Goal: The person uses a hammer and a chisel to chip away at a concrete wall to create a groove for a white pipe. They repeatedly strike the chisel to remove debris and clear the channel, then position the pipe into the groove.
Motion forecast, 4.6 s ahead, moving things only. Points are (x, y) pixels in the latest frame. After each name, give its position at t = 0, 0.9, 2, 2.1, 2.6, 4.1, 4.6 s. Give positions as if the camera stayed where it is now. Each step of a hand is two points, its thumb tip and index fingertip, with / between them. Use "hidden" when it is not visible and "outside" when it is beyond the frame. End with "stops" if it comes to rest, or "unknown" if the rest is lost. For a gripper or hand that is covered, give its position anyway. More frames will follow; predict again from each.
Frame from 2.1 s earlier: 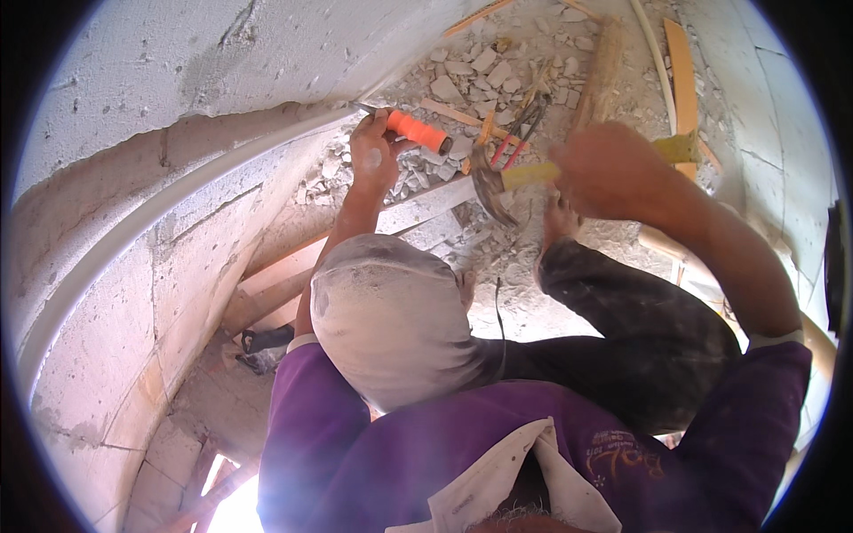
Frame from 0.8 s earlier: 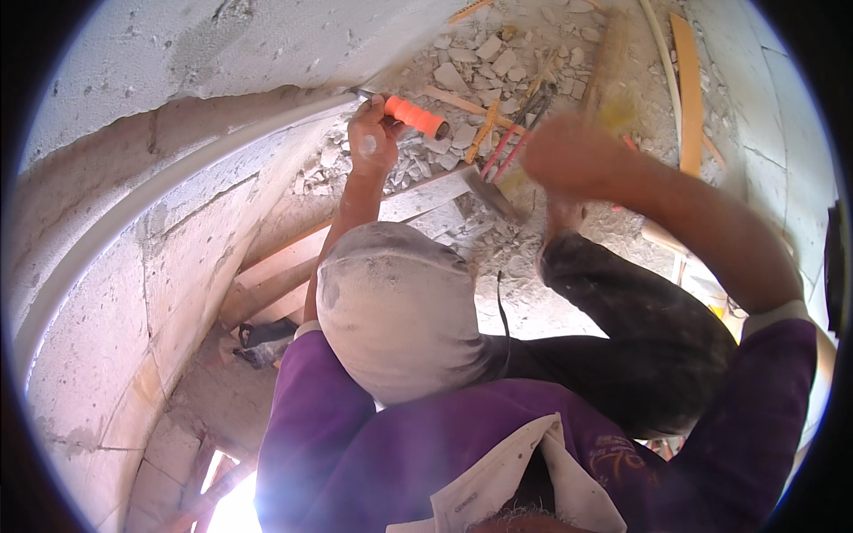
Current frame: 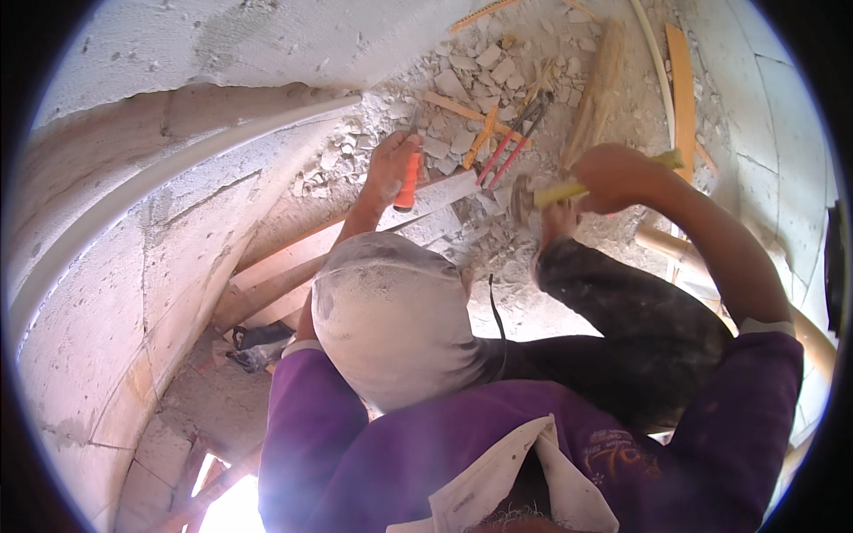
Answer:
orange-handled chisel: (409, 165) (346, 161) (353, 166) (353, 165) (352, 154) (359, 159) (339, 157)
yellow-handled claw hammer: (566, 191) (535, 189) (527, 183) (526, 185) (521, 189) (533, 184) (529, 187)
left hand: (409, 134)/(414, 142) (340, 132)/(347, 136) (337, 133)/(351, 135) (338, 134)/(352, 136) (333, 120)/(347, 120) (336, 130)/(351, 125) (325, 117)/(339, 118)
right hand: (583, 199)/(590, 186) (555, 202)/(570, 196) stops

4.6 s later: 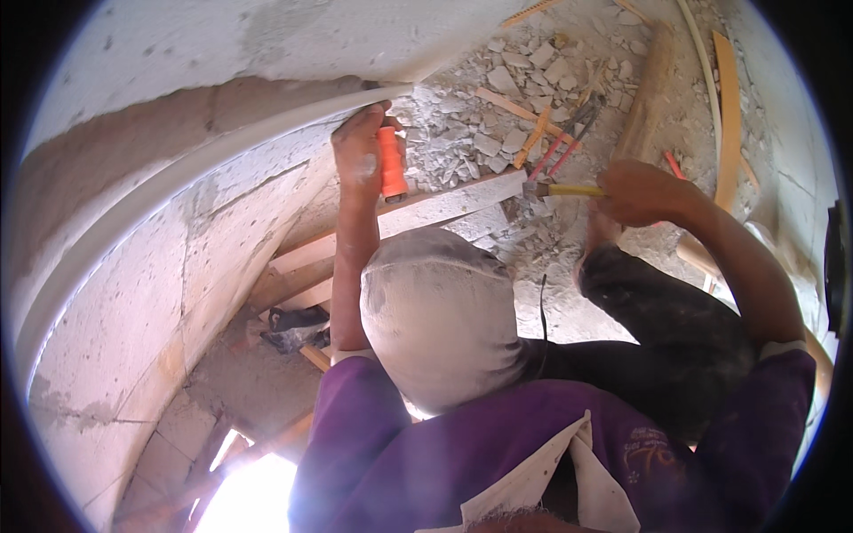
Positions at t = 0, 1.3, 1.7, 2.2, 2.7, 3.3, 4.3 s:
orange-handled chisel: (389, 149) (466, 152) (457, 126) (456, 113) (438, 112) (442, 89) (440, 95)
yellow-handled claw hammer: (577, 191) (607, 109) stops
long white pipe: (173, 177) (173, 177) (173, 177) (173, 177) (177, 217) (191, 207) (174, 204)
left hand: (375, 109)/(390, 110) (441, 127)/(454, 130) (383, 141)/(380, 141) (127, 250)/(74, 324) (218, 150)/(77, 262) (212, 154)/(81, 275) (218, 143)/(76, 243)
right hand: (601, 206)/(614, 201) (521, 194)/(528, 154) (479, 154)/(488, 142) (461, 131)/(486, 128) (444, 128)/(459, 127) (451, 99)/(460, 90) (434, 99)/(464, 106)

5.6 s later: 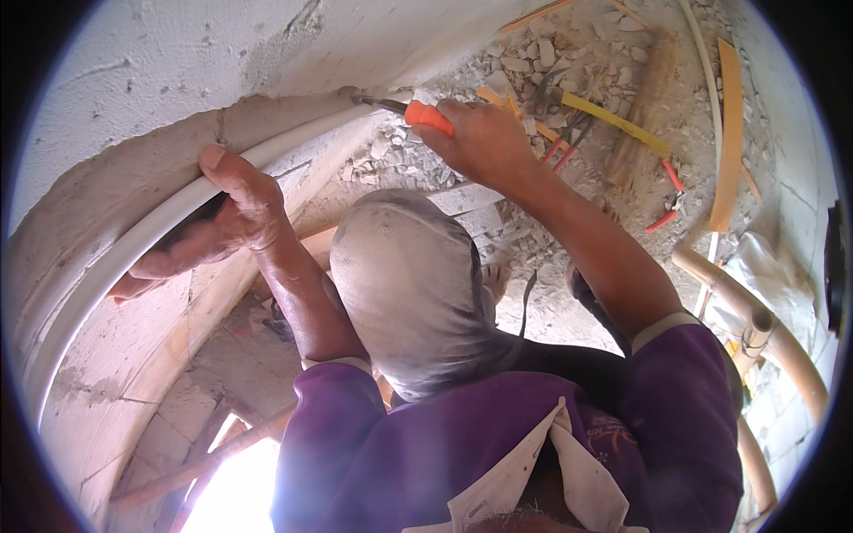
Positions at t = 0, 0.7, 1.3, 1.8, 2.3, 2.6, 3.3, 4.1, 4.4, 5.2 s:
orange-handled chisel: (417, 115) (431, 120) (416, 117) (428, 126) (439, 90) (432, 118) (452, 99) (434, 86) (447, 103) (454, 96)
long white pipe: (176, 208) (180, 198) (185, 194) (172, 190) (181, 186) (189, 189) (180, 203) (195, 199) (193, 193) (180, 198)
left hand: (215, 143)/(110, 240) (234, 140)/(107, 246) (213, 127)/(95, 244) (224, 135)/(111, 225) (247, 131)/(116, 229) (228, 136)/(109, 238) (220, 136)/(109, 242) (210, 142)/(94, 255) (208, 146)/(100, 251) (216, 140)/(114, 245)
right hand: (416, 127)/(446, 122) (420, 132)/(442, 126) (417, 125)/(432, 140) (423, 128)/(442, 131) (434, 97)/(461, 94) (428, 126)/(446, 125) (441, 103)/(463, 110) (431, 87)/(457, 92) (445, 108)/(457, 105) (458, 96)/(472, 110)

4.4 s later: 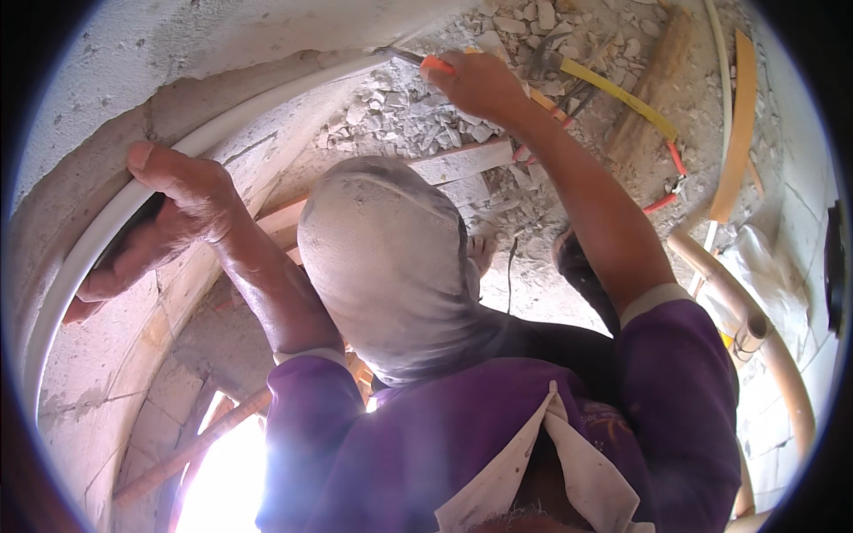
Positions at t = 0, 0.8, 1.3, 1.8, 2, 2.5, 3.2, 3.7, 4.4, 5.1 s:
orange-handled chisel: (431, 64) (439, 56) (381, 51) (416, 59) (406, 66) (401, 74) (411, 75) (424, 59) (424, 52) (423, 73)
long white pipe: (137, 193) (128, 199) (136, 194) (136, 193) (141, 195) (134, 202) (132, 208) (131, 209) (135, 203) (139, 198)
left hand: (145, 141)/(53, 280) (157, 130)/(67, 266) (158, 134)/(54, 268) (158, 126)/(61, 263) (152, 130)/(54, 276) (160, 130)/(63, 267) (172, 123)/(58, 266) (173, 118)/(54, 258) (178, 128)/(57, 253) unknown
right hand: (428, 70)/(443, 67) (442, 56)/(459, 72) (384, 59)/(403, 57) (412, 58)/(438, 71) (400, 68)/(423, 87) (399, 75)/(417, 97) (402, 71)/(423, 83) (418, 62)/(434, 69) (418, 51)/(446, 54) (418, 76)/(439, 85)

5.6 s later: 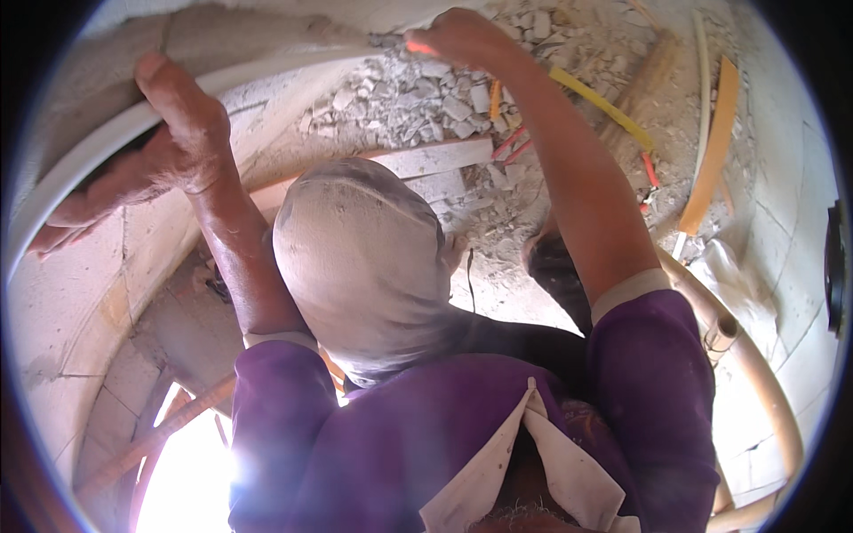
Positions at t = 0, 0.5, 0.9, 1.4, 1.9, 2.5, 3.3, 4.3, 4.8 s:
orange-handled chisel: (417, 47) (399, 68) (414, 52) (425, 45) (396, 65) (502, 76) (427, 110) (427, 108) (399, 92)
yellow-handled claw hammer: (594, 99) (594, 99) (594, 99) (594, 99) (594, 99) (594, 99) (594, 99) (534, 111) (517, 101)
long white pipe: (131, 124) (126, 135) (112, 135) (112, 135) (119, 134) (140, 114) stops
right hand: (409, 46)/(439, 64) (394, 63)/(413, 83) (406, 47)/(435, 68) (417, 37)/(451, 63) (398, 64)/(415, 81) (508, 91)/(540, 96) (450, 101)/(468, 96) (544, 138)/(553, 127) (522, 126)/(535, 115)

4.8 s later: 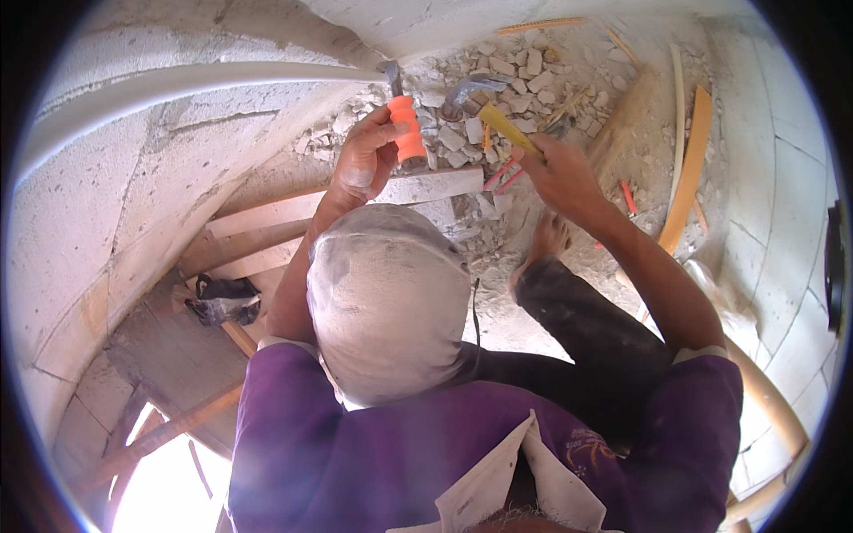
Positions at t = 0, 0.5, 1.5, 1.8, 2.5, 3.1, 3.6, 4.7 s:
orange-handled chisel: (403, 117) (389, 103) (382, 81) (381, 81) (371, 68) (370, 69) (373, 65) (412, 110)
yellow-handled claw hammer: (512, 132) (498, 141) (501, 168) (502, 178) (483, 155) (486, 156) (480, 130) (503, 145)
left hand: (402, 124)/(410, 103) (383, 99)/(396, 86) (364, 79)/(386, 75) (363, 75)/(384, 71) (342, 70)/(371, 66) (343, 70)/(376, 60) (351, 67)/(377, 56) (399, 112)/(423, 98)
right hand: (517, 155)/(527, 146) (503, 163)/(517, 157) (501, 186)/(512, 162) (494, 180)/(507, 161) (480, 157)/(498, 144) (478, 160)/(496, 137) (486, 137)/(502, 126) (502, 164)/(524, 164)

